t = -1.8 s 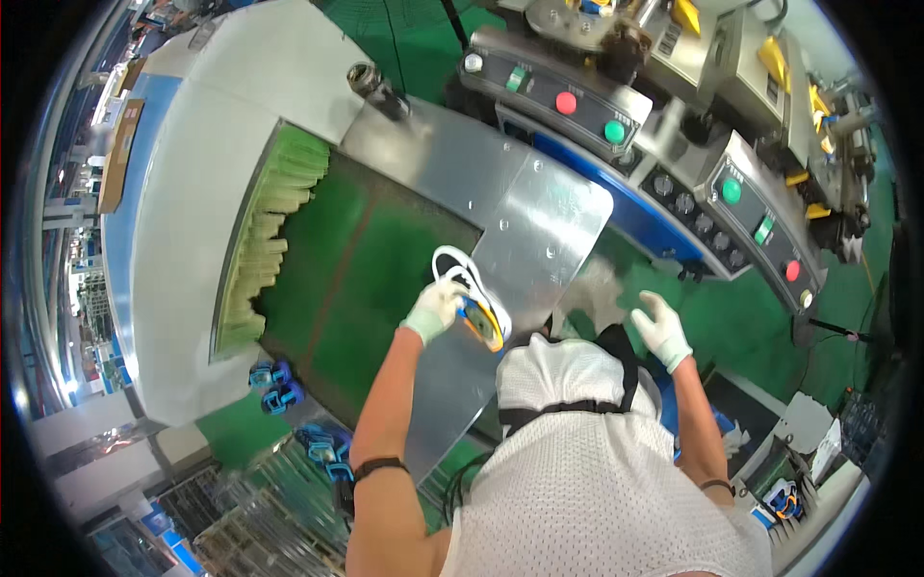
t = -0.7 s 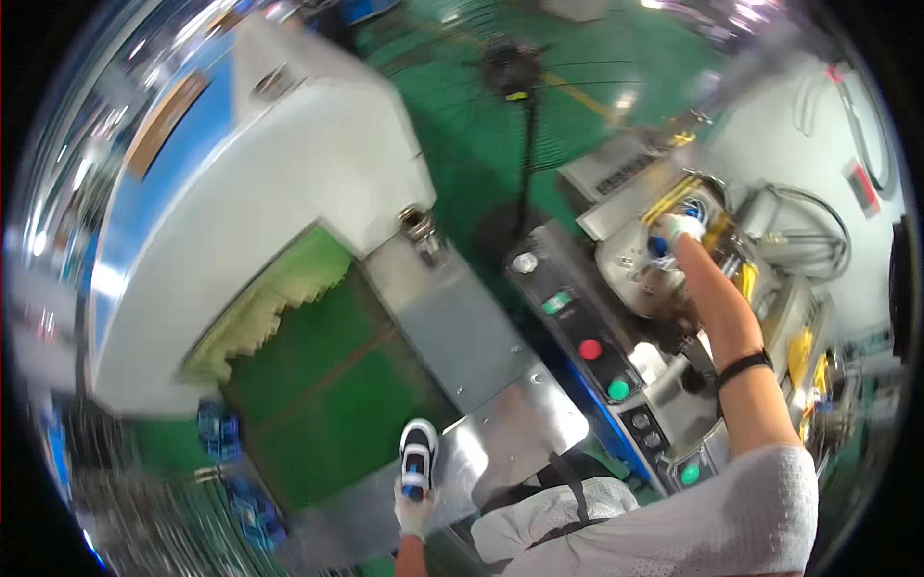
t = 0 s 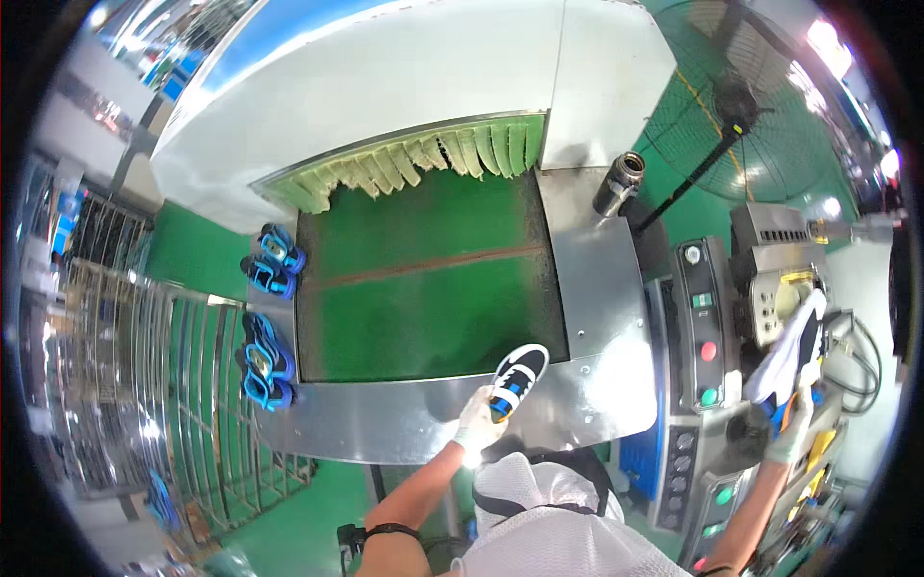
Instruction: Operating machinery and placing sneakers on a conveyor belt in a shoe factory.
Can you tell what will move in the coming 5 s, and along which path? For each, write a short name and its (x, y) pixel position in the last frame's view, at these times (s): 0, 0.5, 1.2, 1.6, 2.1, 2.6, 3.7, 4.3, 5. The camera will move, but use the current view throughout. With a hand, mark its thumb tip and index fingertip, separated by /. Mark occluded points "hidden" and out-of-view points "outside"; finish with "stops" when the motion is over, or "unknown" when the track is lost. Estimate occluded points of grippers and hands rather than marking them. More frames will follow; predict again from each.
black and white sneaker: (515, 381) (537, 412) outside outside outside outside outside stops
black and white sneaker: (790, 358) (597, 501) outside outside outside outside hidden hidden hidden
left hand: (508, 416)/(493, 389) (511, 438)/(515, 423) outside outside outside outside (464, 367)/(462, 343) (355, 155)/(347, 144) (397, 199)/(389, 197)
right hand: (803, 382)/(799, 366) (577, 509)/(592, 506) outside outside outside outside outside/(551, 576) (505, 311)/(520, 278) (455, 290)/(457, 261)

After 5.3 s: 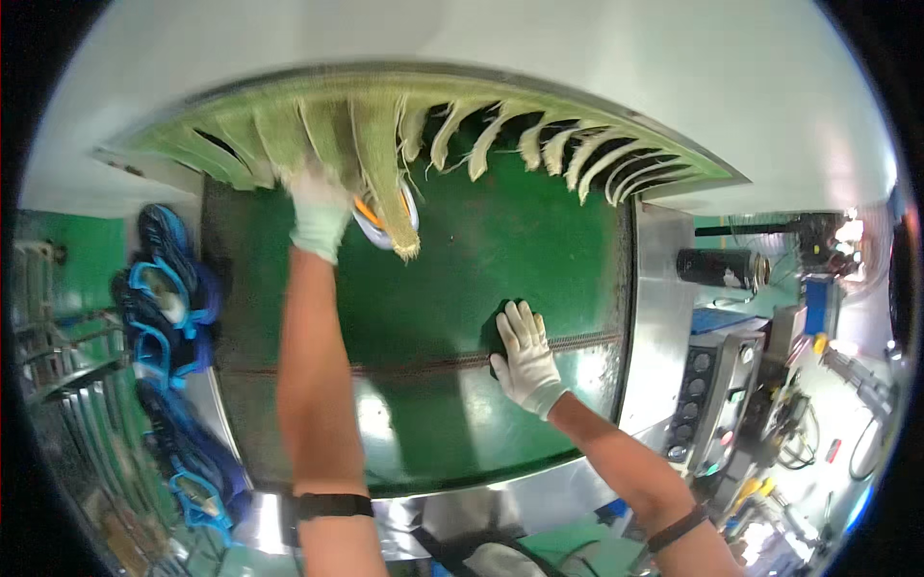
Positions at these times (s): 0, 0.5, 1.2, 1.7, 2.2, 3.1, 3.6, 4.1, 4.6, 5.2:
black and white sneaker: (727, 520) (727, 520) (727, 520) (722, 509) (686, 518) (636, 462) stops
black and white sneaker: (387, 216) (641, 502) outside outside (728, 507) (737, 525) stops
left hand: (342, 170)/(331, 161) (571, 454)/(570, 444) (723, 541)/(732, 527) (726, 504)/(727, 495) (680, 526)/(683, 503) (620, 469)/(619, 438) (484, 130)/(472, 118) (513, 138)/(503, 125) (444, 148)/(439, 129) (533, 373)/(531, 350)
right hand: (493, 361)/(503, 316) (570, 509)/(598, 461) outside outside (718, 492)/(714, 495) (661, 505)/(690, 491) (607, 364)/(642, 335) (605, 362)/(641, 330) (605, 359)/(639, 329) (631, 374)/(641, 349)

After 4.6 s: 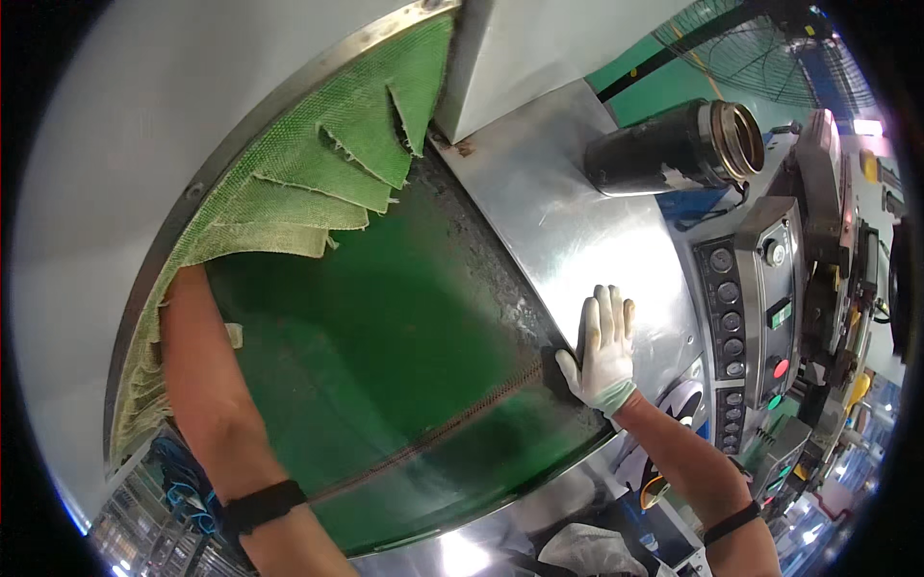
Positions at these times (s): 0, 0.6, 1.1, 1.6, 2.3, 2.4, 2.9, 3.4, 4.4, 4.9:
black and white sneaker: hidden (501, 441) outside hidden (822, 225) (821, 225) (814, 232) (809, 197) (874, 259) (874, 259)
left hand: (231, 277)/(223, 256) (451, 433)/(434, 412) (680, 542)/(706, 516) (789, 440)/(795, 409) (639, 461)/(617, 440) (645, 456)/(623, 432) (654, 465)/(634, 435) (664, 468)/(639, 447) (289, 410)/(253, 394) (201, 288)/(196, 276)
right hand: (564, 353)/(593, 298) (596, 377)/(614, 318) (721, 532)/(707, 513) (852, 439)/(858, 410) (815, 207)/(812, 222) (815, 211)/(812, 224) (815, 215)/(810, 222) (805, 175)/(797, 170) (622, 461)/(641, 433) (389, 419)/(369, 382)

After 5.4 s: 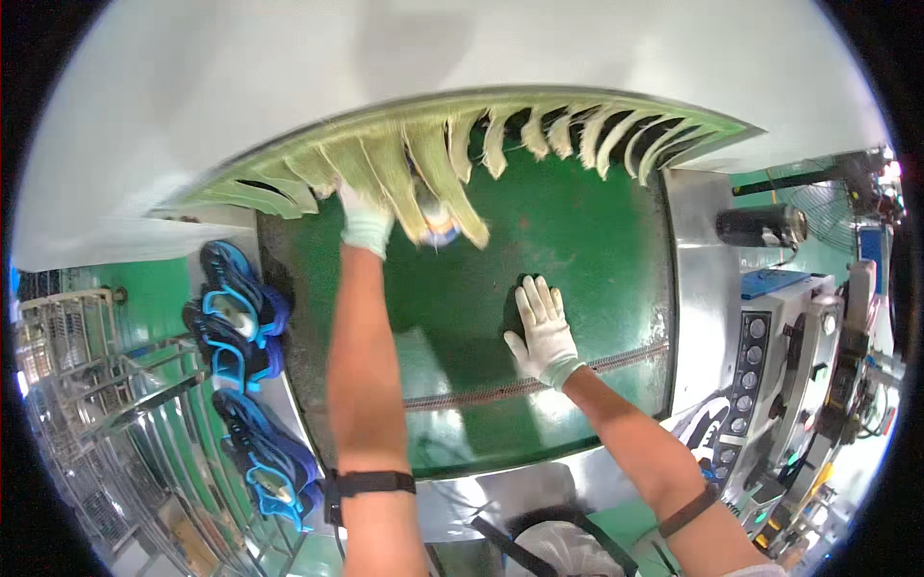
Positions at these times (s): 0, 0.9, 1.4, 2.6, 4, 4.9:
black and white sneaker: (806, 524) (806, 524) (806, 524) (784, 536) (689, 453) (689, 453)
black and white sneaker: (433, 213) outside outside (793, 534) hidden hidden
left hand: (378, 165)/(371, 143) (760, 561)/(782, 553) (791, 547)/(802, 536) (776, 534)/(782, 510) (591, 221)/(588, 185) (393, 329)/(394, 311)
right hand: (510, 335)/(522, 289) (737, 564)/(737, 548) outside (791, 520)/(789, 516) (718, 423)/(748, 389) (667, 325)/(698, 286)

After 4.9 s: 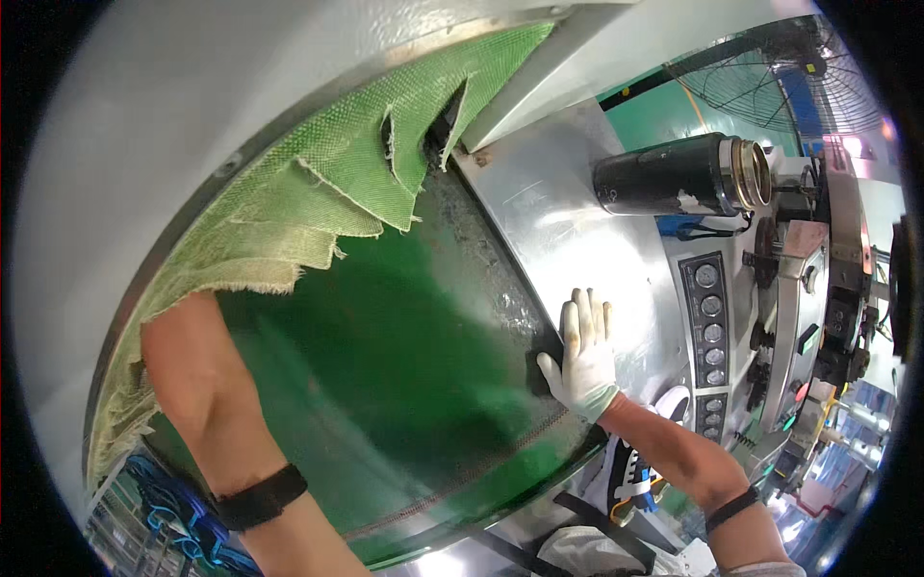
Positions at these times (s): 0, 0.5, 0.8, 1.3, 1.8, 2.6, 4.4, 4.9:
black and white sneaker: (628, 470) (628, 470) (628, 470) (628, 470) (628, 470) (628, 470) (628, 470) (602, 460)
black and white sneaker: (851, 279) (851, 279) (851, 279) (851, 279) (851, 279) (796, 234) (565, 473) (538, 481)
black and white sneaker: hidden (305, 303) (439, 460) (707, 546) (826, 455) (808, 430) (831, 273) (831, 273)
left hand: (271, 484)/(262, 466) (297, 314)/(274, 285) (428, 466)/(395, 450) (691, 552)/(705, 525) (844, 352)/(852, 317) (795, 221)/(792, 203) (570, 495)/(548, 492) (524, 498)/(501, 477)
right hand: (526, 369)/(547, 311) (525, 366)/(552, 305) (617, 471)/(609, 417) (722, 520)/(687, 520) (803, 482)/(809, 441) (794, 463)/(792, 440) (716, 435)/(741, 394) (597, 480)/(613, 438)

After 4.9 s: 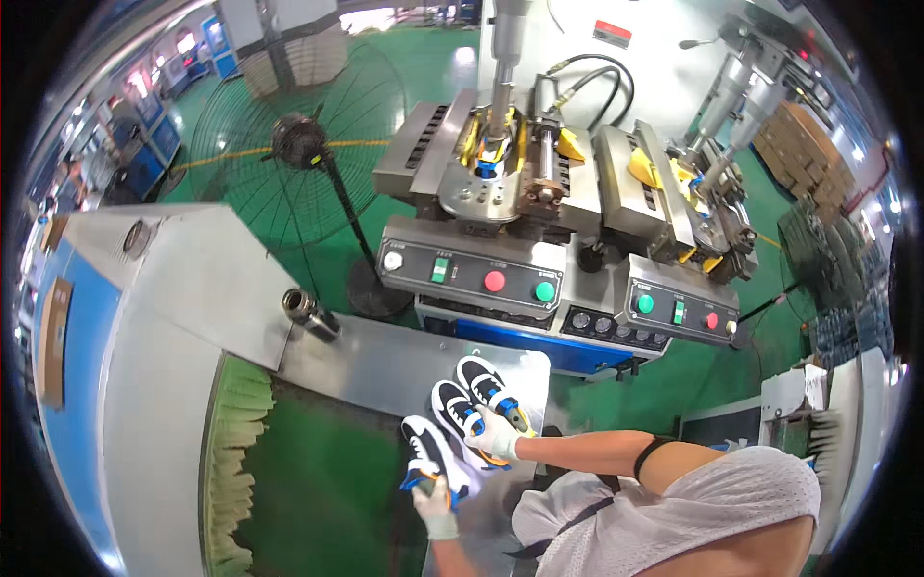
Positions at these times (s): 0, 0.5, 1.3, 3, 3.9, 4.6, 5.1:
black and white sneaker: (466, 424) (627, 430) (811, 471) hidden hidden hidden hidden
black and white sneaker: (436, 460) (565, 432) (797, 390) hidden hidden hidden hidden
left hand: (445, 478)/(426, 472) (532, 464)/(524, 451) (804, 396)/(811, 375) (793, 543)/(793, 544) outside outside unknown
right hand: (469, 438)/(478, 407) (634, 446)/(627, 420) (812, 465)/(813, 473) unknown

